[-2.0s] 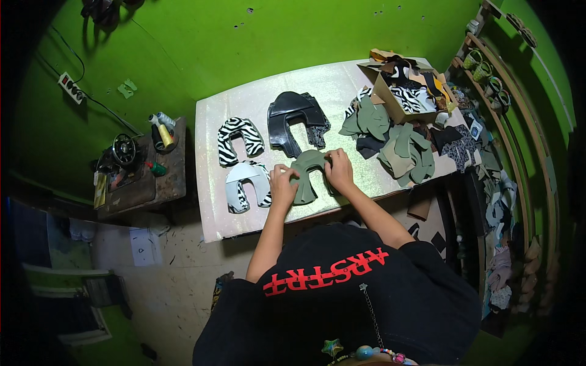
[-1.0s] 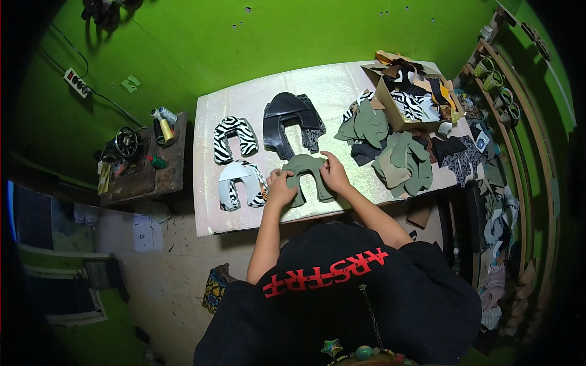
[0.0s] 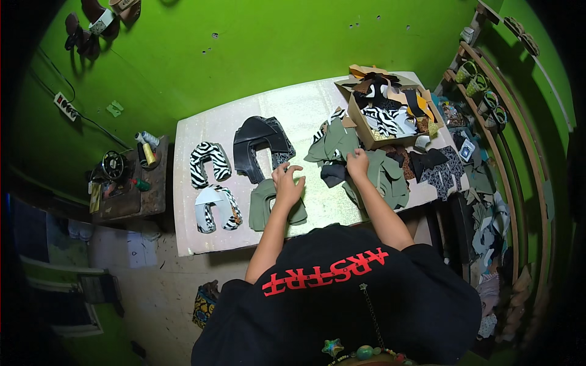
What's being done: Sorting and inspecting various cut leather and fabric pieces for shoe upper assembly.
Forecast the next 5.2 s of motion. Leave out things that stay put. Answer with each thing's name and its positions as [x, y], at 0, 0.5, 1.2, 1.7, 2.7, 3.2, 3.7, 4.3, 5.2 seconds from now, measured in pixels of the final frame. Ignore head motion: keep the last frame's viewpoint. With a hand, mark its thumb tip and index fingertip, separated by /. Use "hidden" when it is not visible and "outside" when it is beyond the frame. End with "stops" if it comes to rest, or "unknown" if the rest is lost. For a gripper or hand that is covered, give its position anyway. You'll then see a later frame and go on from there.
small olive green toe cap piece: [348, 151] [308, 171] [268, 187] [270, 185] [273, 185] [273, 185] hidden hidden hidden
olive green U-shaped upper piece: hidden hidden hidden [374, 166] [376, 167] [357, 161] [319, 169] [273, 186] [279, 188]
left hand: [303, 180]/[300, 172] [301, 185]/[300, 181] [259, 197]/[256, 196] [259, 194]/[254, 190] [315, 184]/[314, 180] [350, 167]/[347, 157] [311, 176]/[325, 166] [252, 193]/[255, 191] [266, 188]/[262, 181]
right hand: [348, 154]/[354, 152] [304, 174]/[305, 175] [282, 188]/[287, 186] [283, 187]/[290, 184] [364, 180]/[379, 173] [348, 179]/[354, 175] [334, 174]/[329, 160] [289, 185]/[290, 186] [318, 188]/[324, 183]

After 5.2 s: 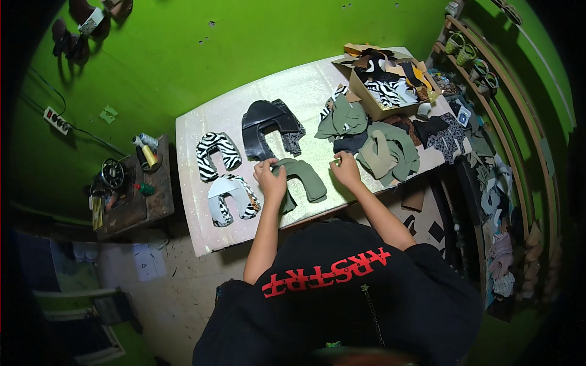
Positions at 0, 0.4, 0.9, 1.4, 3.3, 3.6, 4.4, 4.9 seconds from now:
small olive green toe cap piece: hidden hidden [341, 106] [340, 106] [287, 166] [294, 165] [286, 167] [286, 167]
green U-shaped piece with beige backing: [377, 155] [377, 155] [377, 155] [377, 155] [377, 155] [377, 155] [381, 152] [360, 155]
left hand: [282, 169]/[276, 163] [319, 169]/[318, 164] [337, 155]/[331, 144] [335, 148]/[329, 140] [279, 179]/[278, 176] [306, 178]/[306, 174] [371, 152]/[362, 140] [343, 149]/[343, 146]
right hand: [332, 164]/[337, 158] [343, 141]/[347, 132] [340, 125]/[337, 108] [340, 130]/[340, 114] [298, 172]/[302, 166] [309, 177]/[307, 168] [376, 154]/[381, 146] [355, 160]/[353, 152]

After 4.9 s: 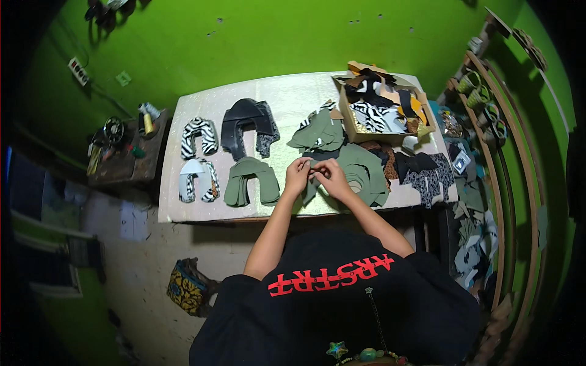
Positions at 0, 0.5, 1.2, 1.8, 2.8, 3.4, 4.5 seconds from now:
green U-shaped piece with beige backing: [312, 171] [292, 167] [204, 172] [199, 171] [198, 177] stops
small olive green toe cap piece: hidden hidden hidden hidden hidden [325, 124] [213, 160]
left hand: [309, 163]/[311, 160] [284, 165]/[288, 165] [195, 180]/[195, 181] [189, 179]/[187, 174] [250, 179]/[249, 162] [282, 151]/[282, 142] [212, 162]/[213, 159]
right hand: [316, 176]/[317, 168] [301, 174]/[305, 169] [218, 173]/[221, 170] [215, 178]/[215, 172] [261, 169]/[263, 164] [321, 139]/[326, 125] [219, 162]/[224, 158]

